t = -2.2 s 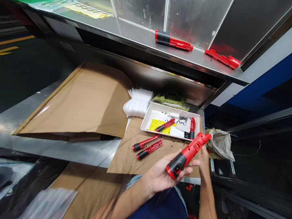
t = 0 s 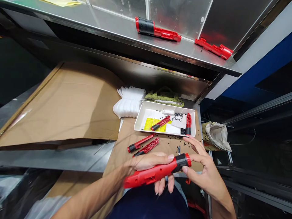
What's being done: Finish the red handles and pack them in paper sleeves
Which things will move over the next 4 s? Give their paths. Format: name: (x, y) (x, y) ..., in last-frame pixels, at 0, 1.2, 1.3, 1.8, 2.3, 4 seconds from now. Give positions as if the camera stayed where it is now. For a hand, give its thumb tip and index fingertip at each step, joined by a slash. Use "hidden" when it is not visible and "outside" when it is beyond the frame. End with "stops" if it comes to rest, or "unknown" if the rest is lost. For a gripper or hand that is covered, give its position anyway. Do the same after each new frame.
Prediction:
red handle with black grip: (157, 172) (160, 172) (160, 172) (156, 165) (155, 163) hidden
left hand: (175, 160)/(175, 188) (179, 159)/(180, 178) (180, 156)/(179, 174) (169, 150)/(174, 174) (169, 147)/(176, 172) unknown
right hand: (183, 166)/(179, 165) (186, 165)/(180, 161) (187, 163)/(182, 162) (188, 162)/(190, 154) (188, 155)/(187, 142) unknown

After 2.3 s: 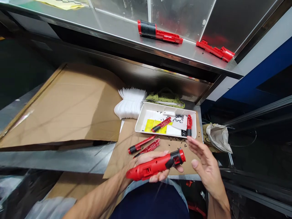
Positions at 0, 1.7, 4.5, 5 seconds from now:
red handle with black grip: (156, 166) hidden hidden (184, 165)
red handle with black grip: (162, 125) hidden hidden (163, 157)
metal nail clipper: (179, 152) (179, 152) (192, 148) (202, 193)

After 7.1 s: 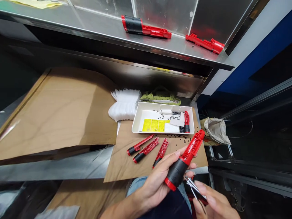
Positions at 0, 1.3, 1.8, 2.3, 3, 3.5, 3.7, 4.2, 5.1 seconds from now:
red handle with black grip: (185, 160) (186, 158) (186, 159) (186, 160) (187, 161) (187, 161) (181, 157) (178, 151) (175, 158)
metal nail clipper: (195, 189) (191, 186) hidden hidden (190, 190) (197, 189) (217, 171) hidden hidden
left hand: (181, 152)/(191, 149) (184, 150)/(190, 144) (186, 150)/(192, 146) (186, 151)/(193, 147) (188, 152)/(193, 146) (183, 153)/(192, 149) (177, 148)/(190, 149) (171, 146)/(190, 149) (182, 153)/(172, 130)
right hand: (194, 205)/(205, 198) (191, 197)/(199, 195) unknown

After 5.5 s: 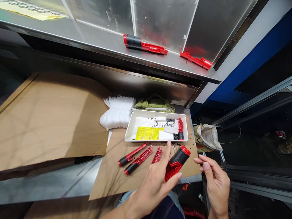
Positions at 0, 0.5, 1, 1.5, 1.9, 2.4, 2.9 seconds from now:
red handle with black grip: (173, 170) (158, 185) (162, 191) (164, 191) (166, 191) (167, 187) (170, 186)
left hand: (179, 173)/(170, 142) (174, 168)/(189, 174) (182, 180)/(197, 179) (186, 180)/(196, 184) (185, 179)/(198, 175) (187, 178)/(198, 173) (186, 174)/(187, 160)
right hand: (203, 163)/(198, 158) (196, 178)/(192, 172) (189, 180)/(187, 181) (190, 181)/(187, 183) (190, 178)/(186, 177) (191, 176)/(185, 170) (189, 169)/(188, 169)

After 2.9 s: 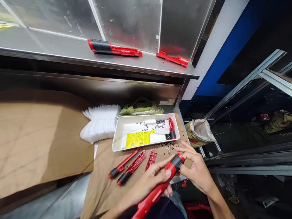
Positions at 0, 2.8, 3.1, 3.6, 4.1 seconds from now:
red handle with black grip: (160, 187) (197, 162) (168, 180) (108, 178) (106, 169)
left hand: (173, 172)/(177, 157) (198, 160)/(193, 155) (151, 184)/(157, 167) (102, 189)/(109, 176) (100, 170)/(102, 164)
right hand: (178, 167)/(177, 167) (216, 167)/(201, 157) (185, 165)/(177, 164) (171, 143)/(171, 140) (173, 129)/(174, 128)

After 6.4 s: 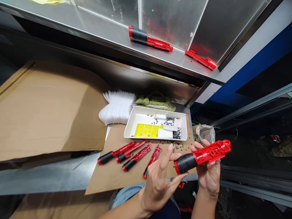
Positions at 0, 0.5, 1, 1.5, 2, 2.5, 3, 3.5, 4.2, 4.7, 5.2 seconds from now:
red handle with black grip: (202, 156) (166, 152) (158, 148) (166, 153) (169, 157) (167, 160) (169, 158) (172, 159) (173, 160) (174, 160) (172, 163)
metal nail clipper: hidden hidden (173, 150) (201, 164) (193, 182) (194, 180) (179, 186) (178, 189) (177, 190) (178, 189) hidden
left hand: (183, 174)/(174, 147) (161, 144)/(171, 147) (152, 143)/(163, 144) (158, 145)/(171, 150) (162, 152)/(175, 157) (159, 160)/(169, 153) (162, 154)/(171, 146) (163, 153)/(173, 147) (166, 156)/(175, 149) (167, 154)/(176, 148) (168, 156)/(176, 150)
right hand: (211, 161)/(204, 142) (186, 143)/(184, 137) (171, 148)/(171, 152) (203, 164)/(196, 163) (188, 188)/(199, 171) (193, 187)/(199, 181) (175, 196)/(185, 197) (176, 198)/(185, 196) (173, 200)/(182, 197) (175, 194)/(182, 193) unknown

